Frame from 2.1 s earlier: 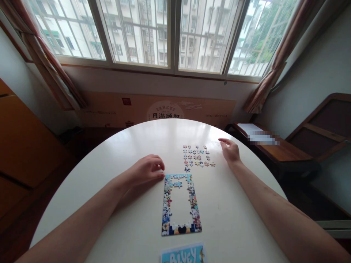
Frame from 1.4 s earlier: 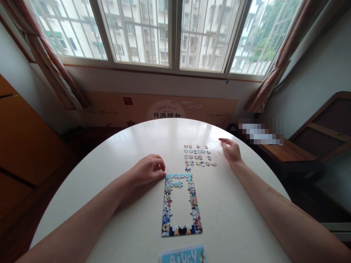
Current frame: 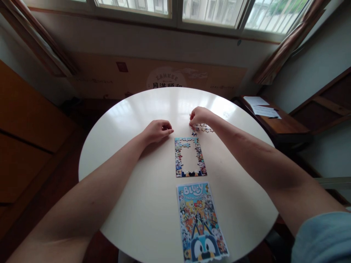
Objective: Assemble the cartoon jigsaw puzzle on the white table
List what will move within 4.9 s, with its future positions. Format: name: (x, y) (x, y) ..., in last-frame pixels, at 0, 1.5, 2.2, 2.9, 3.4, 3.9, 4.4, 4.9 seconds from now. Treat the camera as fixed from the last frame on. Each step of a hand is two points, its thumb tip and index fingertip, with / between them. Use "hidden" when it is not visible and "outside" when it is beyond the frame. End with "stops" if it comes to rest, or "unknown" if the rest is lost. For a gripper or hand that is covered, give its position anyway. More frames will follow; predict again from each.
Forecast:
light blue jigsaw piece: (191, 124) (191, 134) (190, 141) (188, 145) (188, 145) (190, 145) stops
left hand: (173, 131)/(171, 132) (188, 135)/(186, 139) (183, 142)/(188, 145) (178, 142)/(187, 148) (178, 141)/(187, 148) (179, 141)/(187, 147) (180, 140)/(189, 146) (181, 142)/(190, 148)
right hand: (192, 126)/(191, 123) (194, 137)/(191, 135) (195, 145)/(192, 147) (193, 147)/(191, 149) (194, 146)/(191, 150) (198, 143)/(195, 145) (198, 145)/(194, 148) (199, 144)/(194, 148)

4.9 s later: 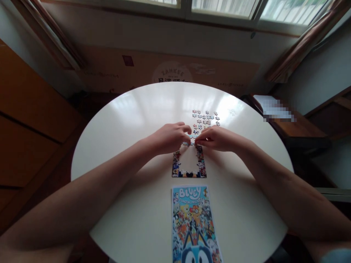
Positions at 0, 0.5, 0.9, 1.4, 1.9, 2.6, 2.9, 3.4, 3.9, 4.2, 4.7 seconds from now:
left hand: (180, 140)/(190, 147) (179, 135)/(190, 140) (168, 133)/(172, 134) (171, 138)/(174, 138) (172, 137)/(175, 138) (165, 113)/(160, 128) (156, 111)/(157, 124) (151, 110)/(151, 111) (150, 106)/(146, 110) (149, 106)/(144, 111) (140, 104)/(139, 106)
right hand: (199, 144)/(194, 148) (197, 145)/(195, 147) (201, 135)/(196, 136) (202, 140)/(198, 139) (202, 139)/(199, 141) (223, 108)/(221, 120) (244, 108)/(235, 116) (242, 109)/(233, 115) (234, 111)/(226, 118) (234, 109)/(226, 118) (217, 116)/(213, 115)

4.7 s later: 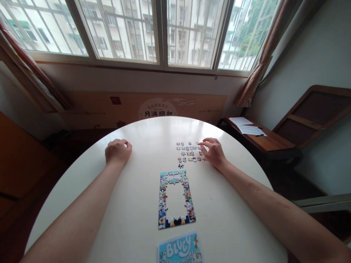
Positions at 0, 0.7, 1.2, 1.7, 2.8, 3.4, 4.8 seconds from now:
blue and white jigsaw piece: (190, 148) (190, 148) (190, 148) (192, 148) (192, 141) (182, 167) (177, 172)
left hand: (128, 144)/(127, 145) (128, 145)/(127, 146) (128, 146)/(129, 147) (125, 144)/(126, 146) (125, 143)/(126, 144) (180, 167)/(182, 166) (175, 170)/(176, 170)
right hand: (202, 146)/(198, 145) (198, 144)/(195, 143) (195, 138)/(193, 137) (194, 147)/(193, 147) (193, 142)/(194, 143) (183, 170)/(186, 171) (186, 171)/(183, 172)

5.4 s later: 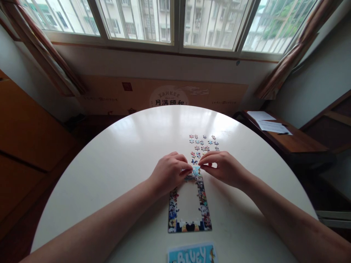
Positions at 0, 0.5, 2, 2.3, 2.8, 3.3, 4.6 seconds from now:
left hand: (192, 170)/(193, 172) (191, 171)/(192, 173) (187, 169)/(188, 176) (187, 170)/(186, 177) (186, 170)/(186, 178) (191, 176)/(189, 174) (191, 176)/(192, 174)
right hand: (203, 167)/(197, 169) (204, 167)/(198, 170) (198, 175)/(191, 176) (197, 176)/(193, 179) (196, 177)/(194, 180) (197, 175)/(193, 176) (196, 176)/(190, 177)

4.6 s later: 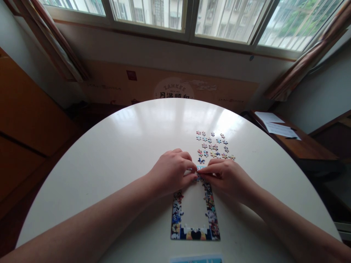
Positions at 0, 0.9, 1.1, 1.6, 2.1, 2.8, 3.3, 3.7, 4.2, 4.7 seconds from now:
blue and white jigsaw piece: (197, 172) (199, 173) (199, 174) (199, 172) (200, 172) (202, 174) (199, 171) (197, 165) (193, 169) (192, 171)
left hand: (197, 176)/(198, 174) (196, 176)/(196, 174) (196, 176)/(196, 173) (194, 175)/(195, 167) (171, 160)/(172, 163) (175, 159)/(174, 163) (196, 170)/(194, 172) (194, 166)/(192, 169) (191, 167)/(191, 171) (184, 167)/(187, 167)
right hand: (202, 176)/(196, 176) (205, 176)/(200, 177) (206, 176)/(201, 176) (204, 174)/(199, 176) (201, 175)/(198, 168) (202, 175)/(204, 173) (202, 174)/(200, 170) (203, 168)/(200, 163) (199, 172)/(195, 172) (198, 172)/(195, 174)

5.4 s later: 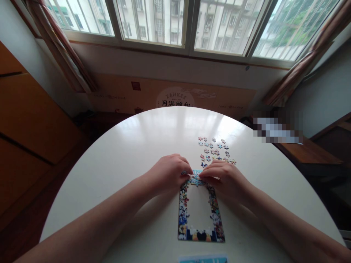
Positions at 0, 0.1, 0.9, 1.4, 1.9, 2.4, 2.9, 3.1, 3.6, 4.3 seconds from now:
blue and white jigsaw piece: (196, 177) (196, 177) (196, 175) (201, 173) (200, 169) (196, 172) (196, 176) stops
left hand: (189, 177)/(194, 179) (188, 177)/(194, 179) (189, 176)/(193, 177) (201, 178)/(205, 173) (202, 168)/(197, 166) (194, 168)/(193, 170) (193, 183)/(192, 181) stops
right hand: (202, 177)/(198, 180) (202, 177)/(198, 180) (203, 177)/(199, 180) (206, 175)/(205, 175) (201, 177)/(203, 174) (203, 175)/(200, 176) (201, 179)/(198, 182) (201, 180)/(198, 182) (201, 179)/(197, 180) (201, 182)/(197, 183)

